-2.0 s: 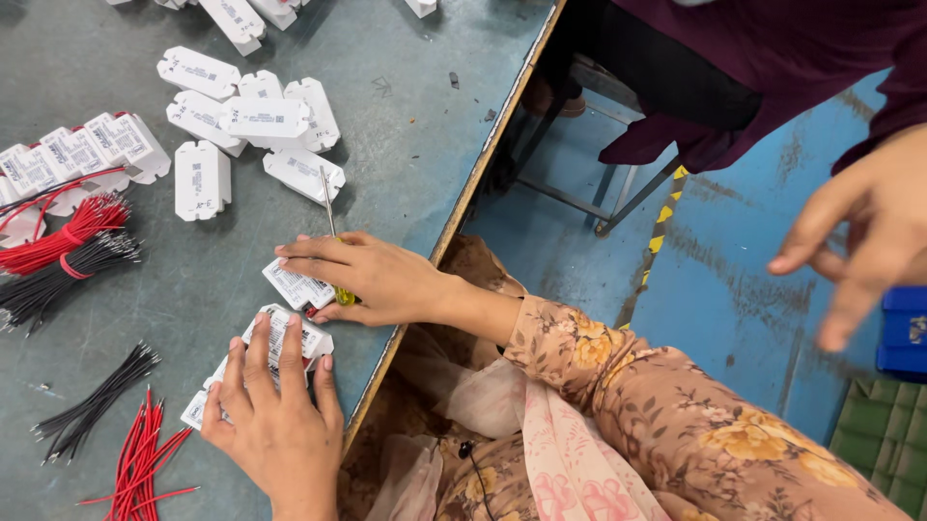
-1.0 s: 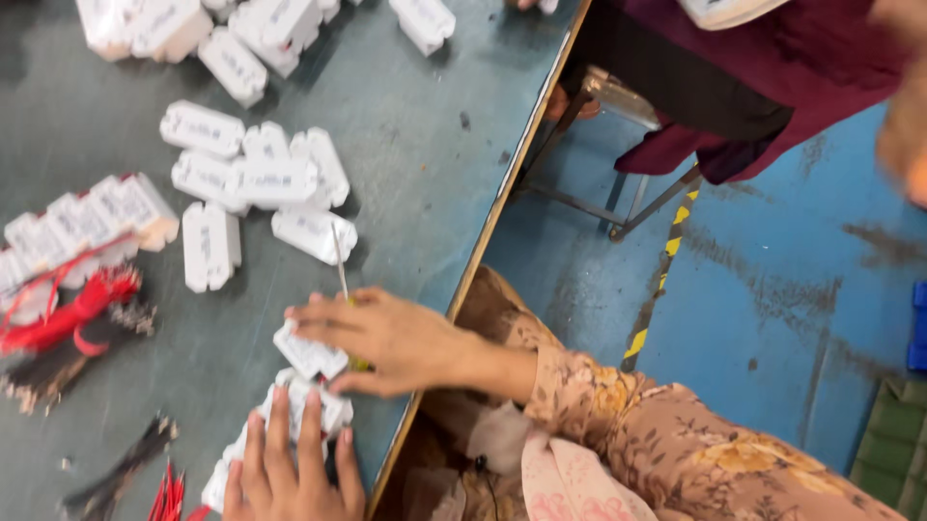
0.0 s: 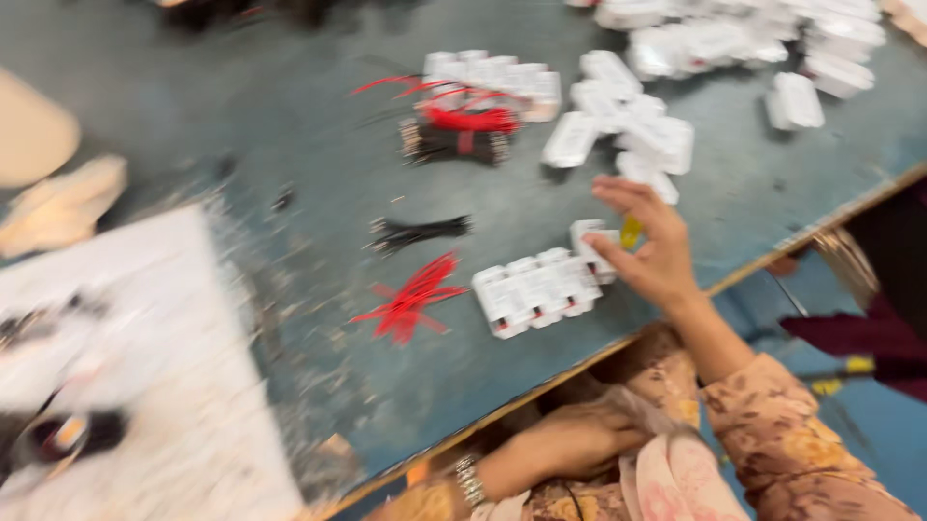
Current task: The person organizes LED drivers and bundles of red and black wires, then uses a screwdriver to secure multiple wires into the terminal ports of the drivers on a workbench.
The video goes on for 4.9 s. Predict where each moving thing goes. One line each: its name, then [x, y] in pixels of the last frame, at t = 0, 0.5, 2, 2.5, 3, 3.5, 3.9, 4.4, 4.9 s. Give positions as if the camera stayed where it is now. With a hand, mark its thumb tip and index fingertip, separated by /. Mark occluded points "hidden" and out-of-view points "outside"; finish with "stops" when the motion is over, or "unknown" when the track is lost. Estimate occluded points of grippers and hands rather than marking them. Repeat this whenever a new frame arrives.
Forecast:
yellow-handled screwdriver: [632, 229] [580, 255] [680, 242] [639, 229] [668, 260] [658, 239] [713, 200] [579, 355] [677, 308]
white LED driver: [500, 301] [500, 301] [522, 279] [510, 265] [489, 285] [512, 278] [537, 272] [543, 319] [614, 303]
white LED driver: [533, 291] [533, 291] [533, 291] [533, 291] [548, 307] [555, 285] [562, 244] [578, 299] [590, 272]
white LED driver: [568, 281] [568, 281] [568, 281] [568, 281] [582, 294] [580, 265] [592, 222] [612, 284] [570, 242]
white LED driver: [592, 247] hidden [618, 229] [599, 225] [611, 270] [607, 244] [624, 210] [648, 264] [558, 207]
left hand: [627, 462]/[652, 444] [508, 505]/[517, 493] [511, 293]/[501, 239] [573, 314]/[534, 219] [578, 302]/[550, 259] [580, 297]/[548, 239] [583, 255]/[543, 183] [646, 281]/[671, 257] [569, 231]/[553, 193]
right hand: [592, 236]/[599, 196] [546, 255]/[534, 233] [635, 245]/[638, 229] [589, 286]/[612, 208] [603, 319]/[618, 263] [601, 297]/[607, 237] [627, 265]/[644, 211] [561, 386]/[544, 377] [641, 321]/[634, 325]

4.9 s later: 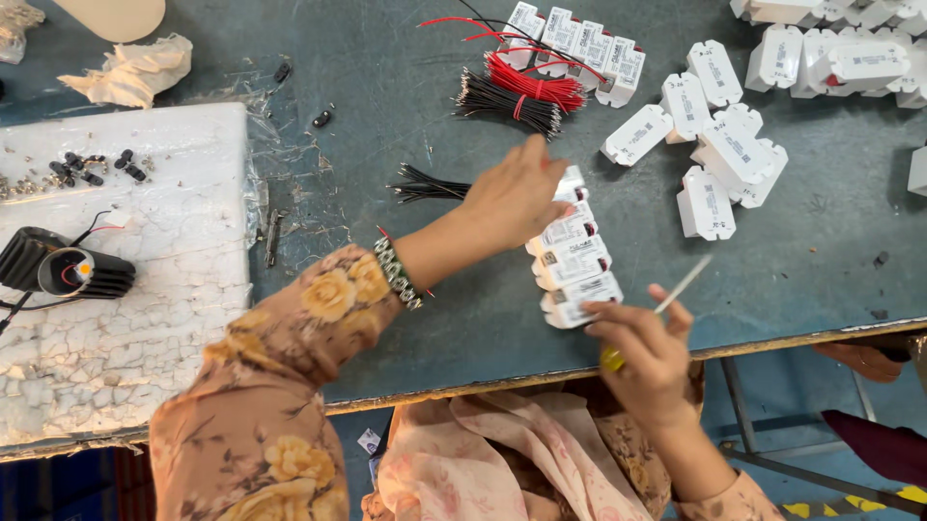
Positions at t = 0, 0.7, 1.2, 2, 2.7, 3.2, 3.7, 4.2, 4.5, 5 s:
yellow-handled screwdriver: [642, 326] [669, 273] [660, 274] [684, 282] [657, 277] [688, 269] [686, 273] [687, 286] [696, 290] [660, 269]
white LED driver: [582, 301] [616, 302] [608, 299] [676, 254] [677, 274] [657, 279] [655, 280] [665, 302] [671, 305] [637, 290]
white LED driver: [571, 263] [593, 274] [587, 274] [644, 252] [652, 269] [606, 268] [611, 273] [624, 290] [629, 293] [618, 281]
white LED driver: [565, 227] [568, 268] [562, 267] [575, 253] [575, 253] [562, 259] [561, 267] [557, 270] [557, 267] [568, 268]
white LED driver: [565, 188] [551, 254] [547, 255] [526, 241] [526, 241] [530, 252] [543, 259] [544, 265] [540, 262] [563, 273]
left hand: [566, 216]/[564, 172] [571, 247]/[576, 212] [573, 262]/[574, 221] [551, 251]/[529, 181] [488, 256]/[470, 195] [528, 256]/[521, 215] [545, 277]/[540, 241] [553, 269]/[539, 229] [555, 267]/[541, 223] [585, 313]/[582, 237]
right hand: [604, 327]/[594, 329] [622, 261]/[628, 264] [616, 262]/[619, 265] [640, 263]/[661, 246] [598, 307]/[636, 264] [643, 265]/[659, 250] [645, 268]/[657, 253] [659, 272]/[673, 262] [665, 267]/[691, 249] [632, 259]/[643, 248]

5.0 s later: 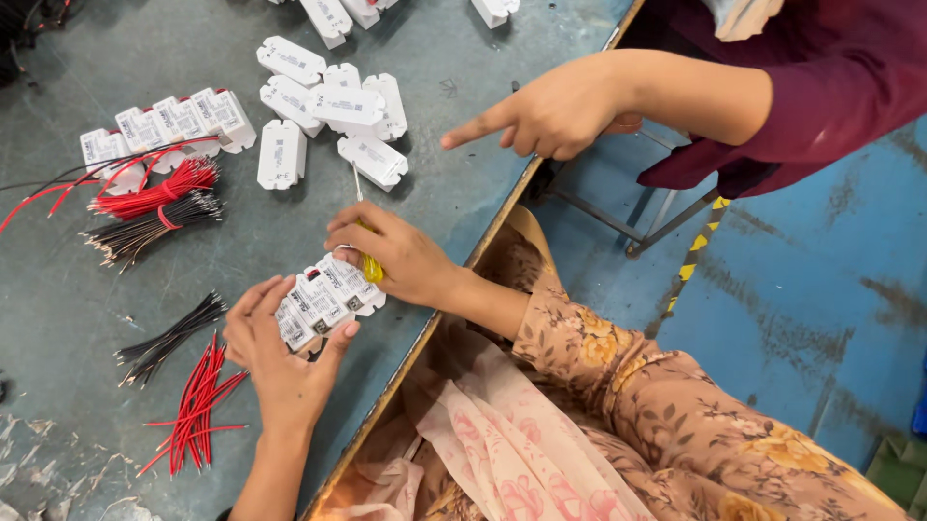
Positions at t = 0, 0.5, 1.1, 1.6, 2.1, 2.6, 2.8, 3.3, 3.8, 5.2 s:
yellow-handled screwdriver: [366, 243] [368, 257] [375, 265] [395, 259] [391, 259] [426, 204] [467, 205] [517, 209] [594, 153] [476, 209]
white LED driver: [352, 284] [360, 302] [360, 289] [403, 282] [401, 268] [441, 196] stops
white LED driver: [329, 295] [337, 312] [339, 304] [370, 299] [369, 289] [403, 218] stops
white LED driver: [309, 311] [318, 330] [323, 328] [346, 318] [339, 310] [374, 251] stops
white LED driver: [291, 329] [300, 347] [310, 333] [318, 322] [326, 296] [334, 271] stops
white LED driver: [346, 106] [346, 106] [346, 106] [346, 106] [346, 106] [346, 106] [340, 103] [325, 96] [283, 172] [250, 324]
white LED driver: [342, 77] [342, 77] [342, 77] [342, 77] [342, 77] [342, 77] [342, 75] [343, 70] [270, 192] [220, 400]
white LED driver: [374, 159] [374, 159] [374, 159] [374, 159] [374, 159] [374, 159] [374, 159] [370, 150] [333, 130] [333, 130]
white LED driver: [387, 106] [387, 106] [387, 106] [387, 106] [387, 106] [387, 106] [387, 106] [385, 86] [269, 142] [269, 142]
left hand: [358, 326]/[289, 283] [361, 346]/[297, 302] [367, 339]/[306, 286] [369, 330]/[319, 280] [369, 329]/[311, 278] [324, 257]/[277, 175] [320, 184]/[356, 141] [341, 172]/[357, 118] [298, 230]/[244, 162] [230, 361]/[252, 329]
right hand: [339, 260]/[335, 245] [342, 284]/[338, 268] [352, 317]/[331, 280] [383, 320]/[346, 265] [389, 312]/[343, 273] [399, 274]/[381, 208] [427, 241]/[430, 181] [576, 204]/[501, 118] [614, 99]/[575, 135] [454, 201]/[462, 192]

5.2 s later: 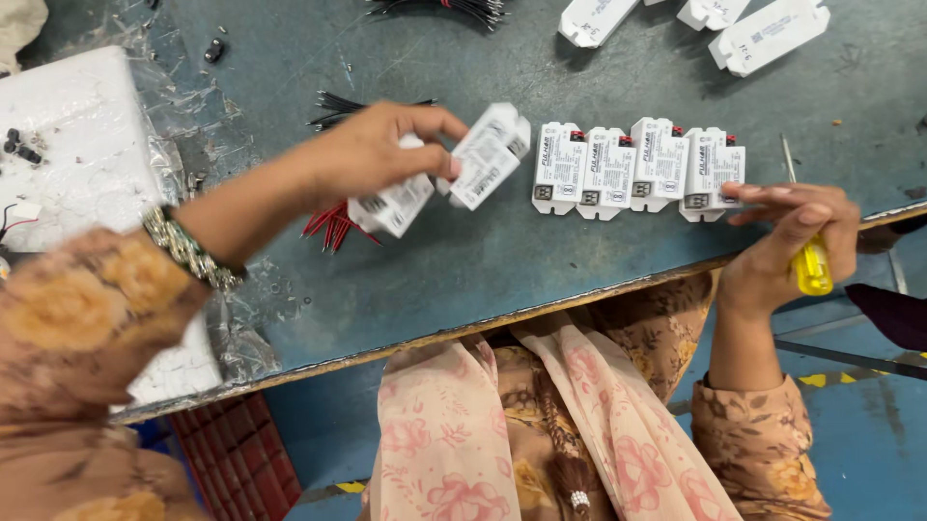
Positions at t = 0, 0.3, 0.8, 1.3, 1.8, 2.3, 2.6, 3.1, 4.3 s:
yellow-handled screwdriver: [804, 232] [802, 231] [810, 231] [712, 208] [797, 226] [801, 223] [802, 221] [727, 155] [764, 160]
white LED driver: [711, 175] [711, 175] [711, 175] [718, 169] [723, 162] [723, 162] [723, 162] [710, 140] [721, 157]
white LED driver: [658, 165] [658, 165] [658, 165] [673, 164] [675, 151] [675, 151] [675, 151] [664, 138] [666, 161]
white LED driver: [607, 174] [607, 174] [607, 174] [620, 169] [624, 152] [624, 152] [624, 152] [616, 142] [625, 153]
white LED driver: [559, 168] [559, 168] [559, 168] [581, 141] [578, 147] [578, 147] [578, 147] [571, 137] [576, 123]
white LED driver: [488, 153] [461, 187] [512, 155] [541, 125] [534, 133] [534, 133] [534, 133] [531, 127] [527, 110]
white LED driver: [394, 195] [412, 124] [429, 126] [449, 127] [471, 129] [483, 123] [487, 131] hidden [481, 119]
left hand: [451, 173]/[474, 157] [463, 171]/[472, 160] [494, 220]/[516, 101] [536, 184]/[587, 88] [483, 142]/[512, 72] [504, 104]/[499, 45] [490, 163]/[497, 71] [548, 200]/[582, 57] [636, 234]/[671, 143]
right hand: [813, 211]/[784, 201] [816, 206]/[787, 200] [754, 200]/[782, 186] [617, 214]/[683, 223] [759, 198]/[763, 202] [783, 194]/[772, 198] [778, 196]/[773, 198] [663, 165]/[709, 119] [683, 161]/[719, 117]

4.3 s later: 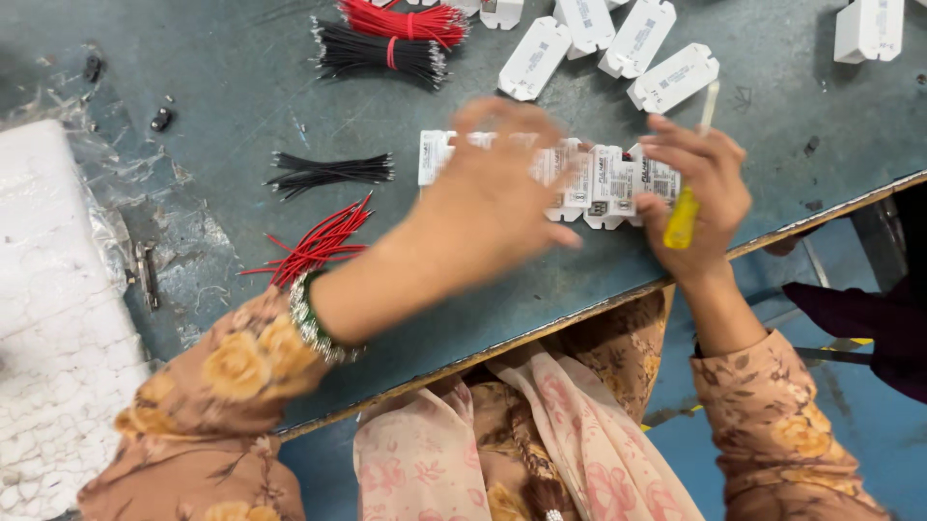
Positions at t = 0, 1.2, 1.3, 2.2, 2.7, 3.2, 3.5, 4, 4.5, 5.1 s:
yellow-handled screwdriver: [692, 181] [768, 259] [758, 260] [669, 268] [715, 264] [707, 190] [675, 188] [674, 191] [666, 173] [631, 238]
white LED driver: [655, 181] [642, 184] [642, 184] [642, 184] [642, 184] [642, 184] [651, 182] [651, 185] [593, 178] [593, 178]
white LED driver: [608, 187] [583, 181] stops
white LED driver: [571, 181] [551, 176] stops
white LED driver: [524, 156] [511, 171] stops
white LED driver: [478, 148] [471, 170] stops
bunch of short red wires: [316, 246] [330, 241] [337, 231] [364, 220] [320, 202] [356, 212] [363, 214] [485, 235] [498, 200] [518, 214]
left hand: [587, 257]/[607, 173] [338, 284]/[318, 218] [337, 262]/[321, 223] [356, 234]/[340, 225] [318, 200]/[325, 202] [367, 243]/[365, 198] [364, 221]/[364, 207] [464, 245]/[467, 237] [490, 205]/[490, 200] [526, 227]/[517, 218]
right hand: [622, 186]/[650, 144] [739, 196]/[722, 175] [766, 205]/[725, 165] [729, 294]/[665, 230] [746, 278]/[713, 248] [649, 232]/[689, 141] [625, 236]/[655, 144] [620, 231]/[650, 155] [619, 212]/[652, 138] [578, 234]/[583, 218]

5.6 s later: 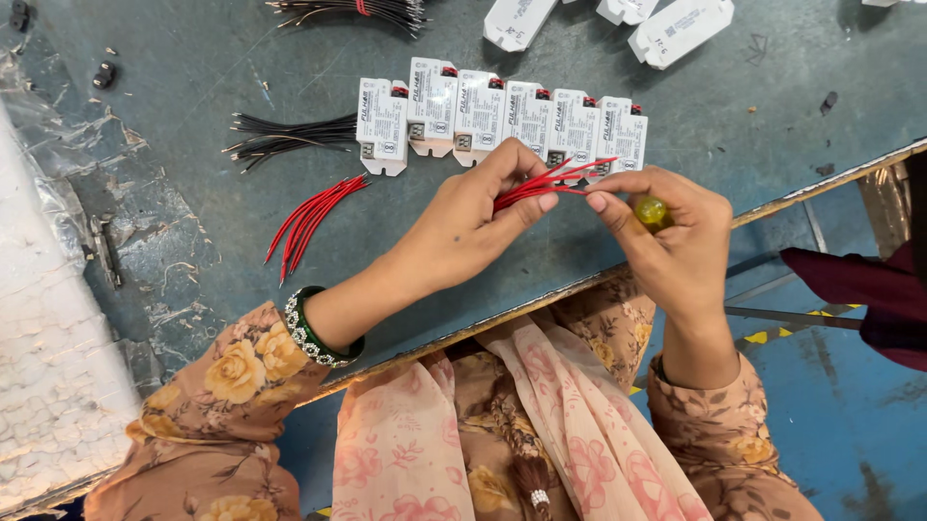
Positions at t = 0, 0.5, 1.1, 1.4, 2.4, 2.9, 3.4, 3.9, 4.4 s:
yellow-handled screwdriver: [650, 211] [647, 220] [639, 209] [843, 201] [745, 157] [738, 181] [734, 174] [733, 172] [707, 169]
bunch of short red wires: [533, 187] [539, 181] [530, 168] [535, 168] [555, 155] [565, 159] stops
left hand: [548, 204]/[536, 185] [543, 195]/[541, 208] [557, 198]/[538, 187] [547, 194]/[528, 177] [567, 179]/[552, 156] [566, 179]/[562, 146] [571, 179]/[564, 147] stops
right hand: [595, 195]/[602, 187] [598, 208]/[605, 195] [600, 199]/[608, 187] outside/[852, 218] [905, 131]/[770, 175] [866, 145]/[756, 207] [846, 134]/[748, 204] [842, 132]/[742, 204] [804, 115]/[725, 199]

